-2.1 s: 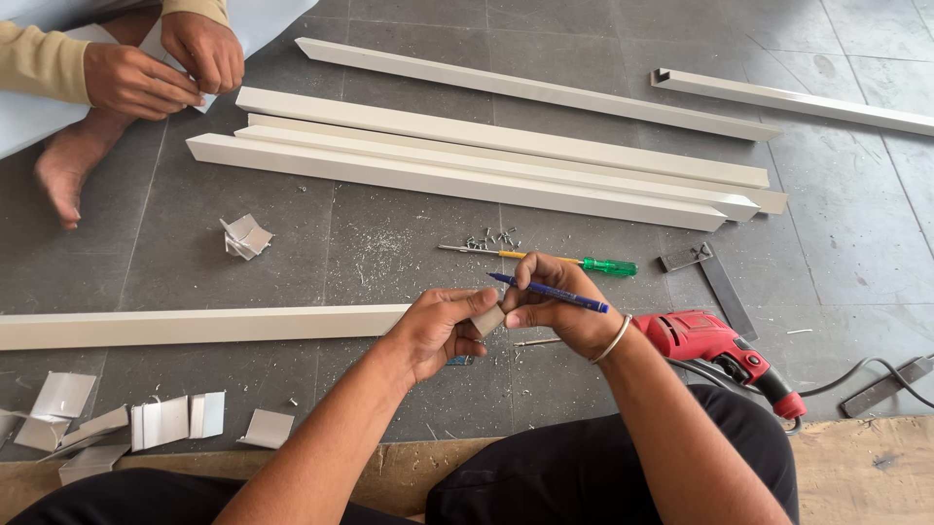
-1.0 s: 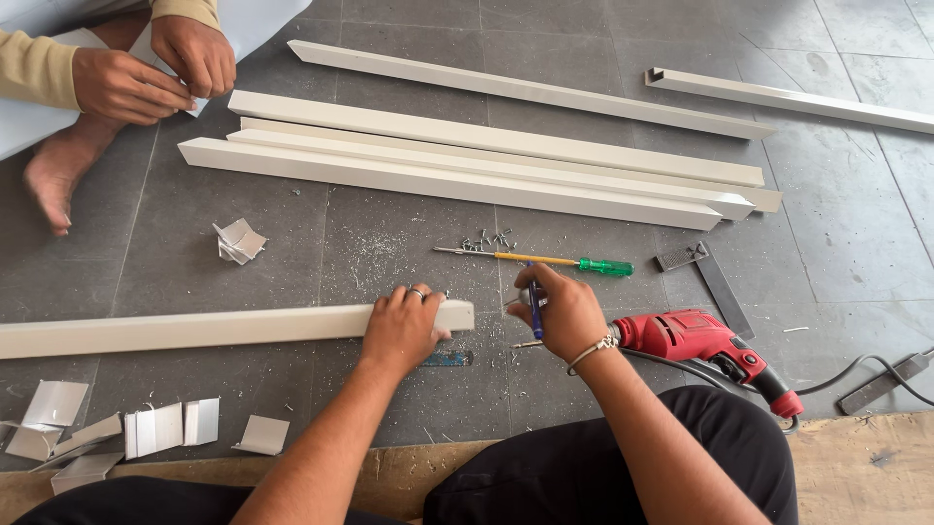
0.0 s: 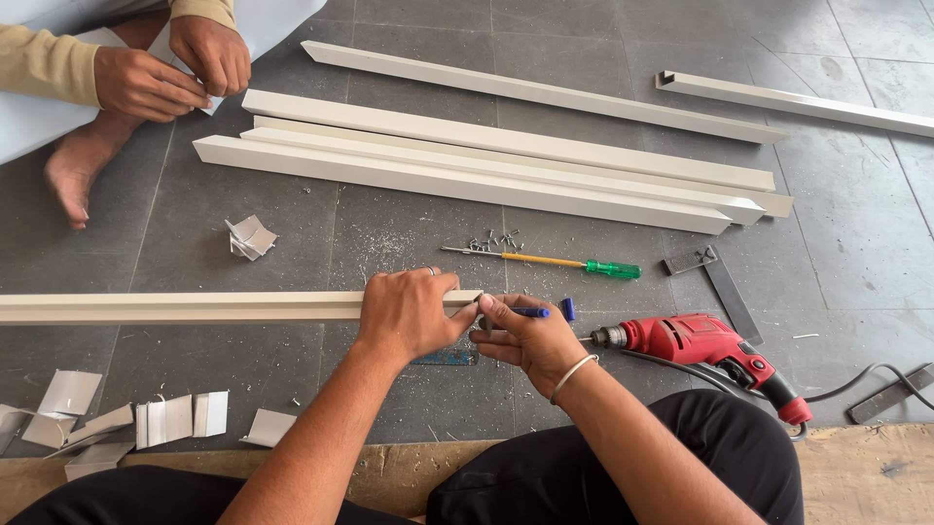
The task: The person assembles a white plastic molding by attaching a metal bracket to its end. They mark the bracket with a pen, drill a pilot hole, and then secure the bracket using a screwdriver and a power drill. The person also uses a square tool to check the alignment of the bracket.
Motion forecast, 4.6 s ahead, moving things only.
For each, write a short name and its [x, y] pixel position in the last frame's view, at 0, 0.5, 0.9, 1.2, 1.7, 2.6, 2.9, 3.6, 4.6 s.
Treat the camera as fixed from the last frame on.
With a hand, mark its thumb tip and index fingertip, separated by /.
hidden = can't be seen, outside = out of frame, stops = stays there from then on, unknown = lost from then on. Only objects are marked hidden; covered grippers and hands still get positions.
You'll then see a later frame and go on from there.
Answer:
small metal angle bracket: [480, 309] [465, 311] [462, 315] [462, 315] [463, 315] [462, 314] [462, 314] [463, 316] [459, 307]
blue marker pen: [525, 312] [504, 318] [500, 319] [504, 318] [512, 312] [509, 318] [508, 317] [510, 318] [544, 294]
right hand: [489, 299]/[480, 305] [470, 344]/[474, 291] [469, 339]/[468, 291] [470, 339]/[470, 294] [480, 332]/[476, 286] [472, 334]/[472, 295] [473, 331]/[473, 294] [474, 334]/[473, 293] [508, 298]/[498, 260]

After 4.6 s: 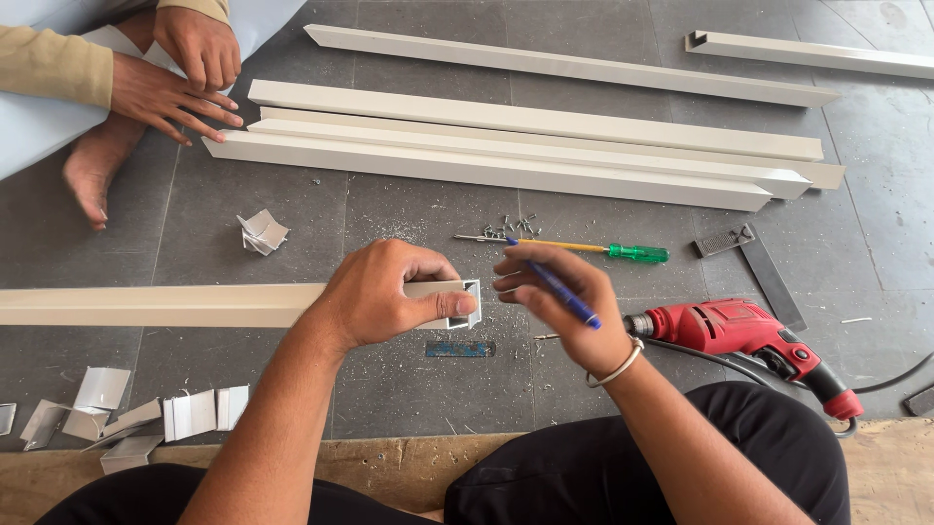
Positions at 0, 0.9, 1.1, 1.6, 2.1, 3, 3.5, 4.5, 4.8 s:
long white molding: [226, 305] outside outside outside outside outside [137, 345] [217, 310] [217, 310]
small metal angle bracket: [467, 303] outside hidden hidden hidden hidden [488, 313] [491, 301] [481, 299]
blue marker pen: [558, 287] [526, 307] [455, 457] outside outside outside [566, 282] [537, 294] [601, 275]
left hand: [477, 310]/[454, 303] outside/[282, 496] outside outside outside outside [495, 338]/[472, 313] [500, 322]/[490, 308] [480, 317]/[472, 295]
right hand: [519, 293]/[508, 252] [521, 330]/[508, 307] outside outside outside outside [529, 281]/[523, 262] [514, 288]/[520, 281] [589, 290]/[595, 270]

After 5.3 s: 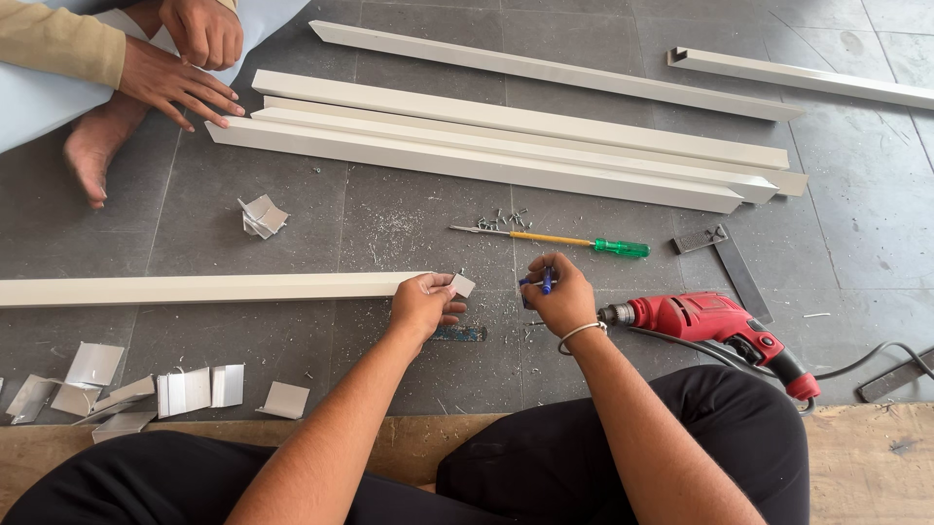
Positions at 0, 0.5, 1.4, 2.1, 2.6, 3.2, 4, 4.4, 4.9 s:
small metal angle bracket: [463, 286] [462, 287] [470, 263] [469, 261] [469, 261] [469, 279] [463, 298] stops
blue marker pen: [547, 279] [538, 280] [534, 264] [507, 285] [498, 290] [589, 263] stops
blue pen cap: [528, 283] [521, 284] [465, 332] [457, 299] [478, 294] [593, 239] stops
left hand: [454, 285]/[458, 279] [456, 281]/[457, 280] [460, 298]/[466, 285] [462, 310]/[457, 294] [487, 307]/[483, 267] [474, 289]/[468, 269] [484, 317]/[480, 335] [468, 321]/[453, 294] [471, 314]/[440, 288]
right hand: [525, 289]/[534, 271] [520, 289]/[523, 271] [537, 256]/[513, 256] [517, 272]/[506, 279] [527, 274]/[518, 283] [497, 216]/[504, 214] [520, 319]/[515, 315] [523, 326]/[521, 324] [532, 330]/[526, 319]

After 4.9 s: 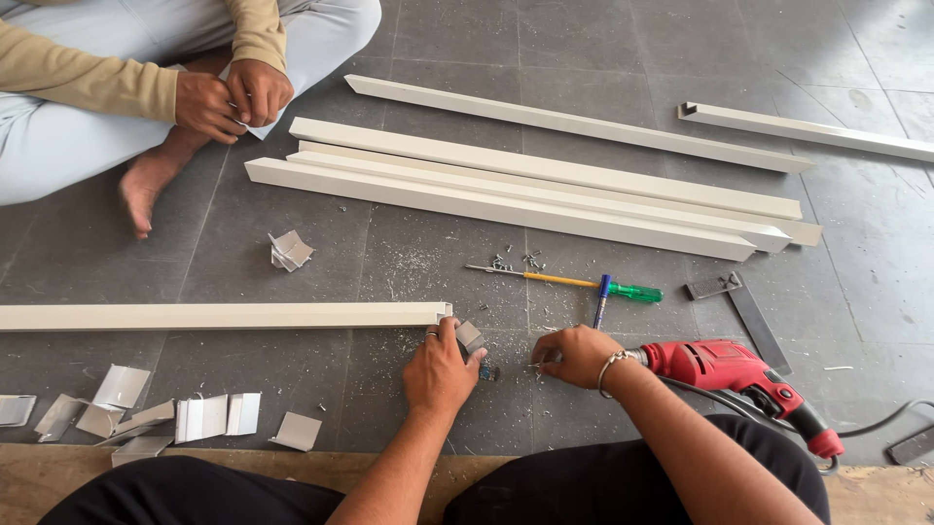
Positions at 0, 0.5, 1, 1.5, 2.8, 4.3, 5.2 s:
small metal angle bracket: [470, 335] [470, 335] [470, 335] [470, 335] [447, 305] [399, 282] [399, 281]
red power drill: [721, 367] [719, 367] [708, 320] [601, 303] [616, 278] [590, 315] [592, 316]
small metal screw: [537, 365] [532, 364] [500, 298] [396, 148] [462, 166] [411, 286] [411, 286]
left hand: [483, 352]/[453, 326] [533, 364]/[528, 360] [502, 297]/[507, 301] [379, 138]/[390, 138] [448, 322]/[444, 295] [406, 298]/[396, 270] [405, 298]/[397, 271]
right hand: [543, 371]/[537, 360] [724, 317]/[751, 328] [726, 280]/[706, 314] [650, 314]/[592, 304] [639, 299]/[609, 279] [610, 333]/[586, 320] [609, 333]/[588, 322]

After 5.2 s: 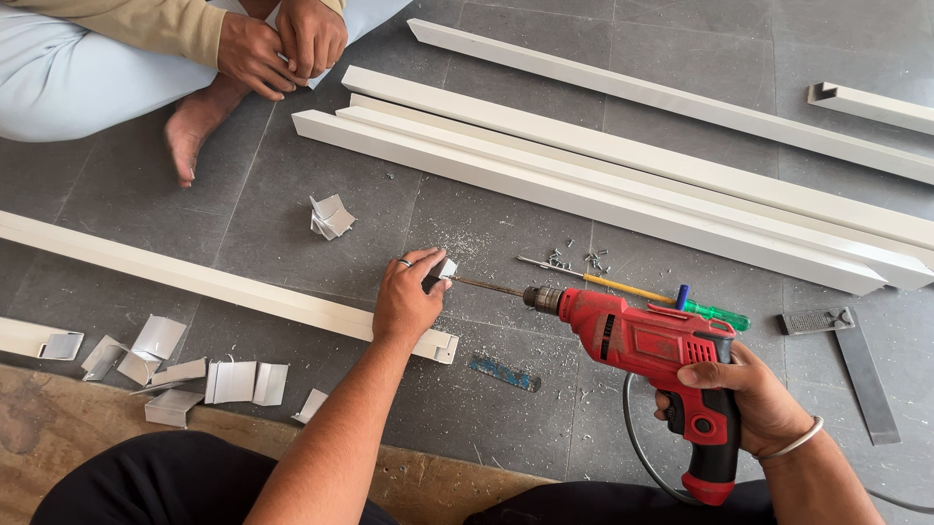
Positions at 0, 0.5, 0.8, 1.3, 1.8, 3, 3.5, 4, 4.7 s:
red power drill: [664, 347] [662, 346] [661, 346] [662, 340] [652, 322] [651, 318] [645, 313] stops
small metal screw: [455, 279] [455, 277] [454, 277] [452, 274] [449, 269] stops
right hand: [684, 374]/[656, 350] [685, 374]/[657, 350] [685, 373]/[658, 349] [658, 369]/[649, 323] [654, 365]/[644, 309] [659, 358]/[649, 311] [654, 357]/[641, 299] [644, 358]/[630, 294] [642, 361]/[627, 290]

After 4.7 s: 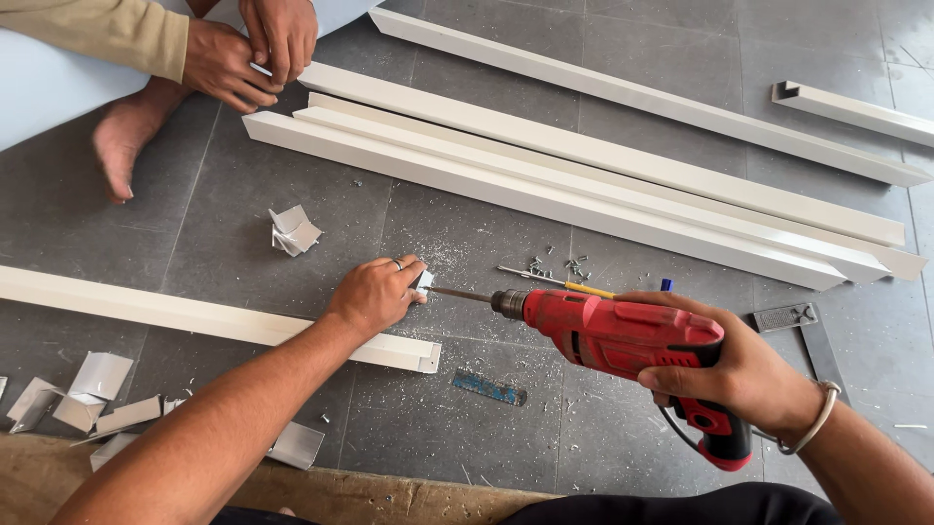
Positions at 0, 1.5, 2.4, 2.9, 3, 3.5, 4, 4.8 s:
red power drill: [642, 343] [633, 363] [892, 505] outside stops
green-handled yellow screwdriver: [601, 293] [601, 293] [601, 293] [604, 286] [645, 274] [553, 330] [546, 328] [549, 309]
right hand: [639, 386]/[617, 308] [624, 405]/[601, 309] [751, 377]/[745, 395] [673, 306]/[663, 287] [715, 280]/[697, 268] [618, 377]/[597, 338] [604, 374]/[585, 335] [603, 338]/[604, 318]

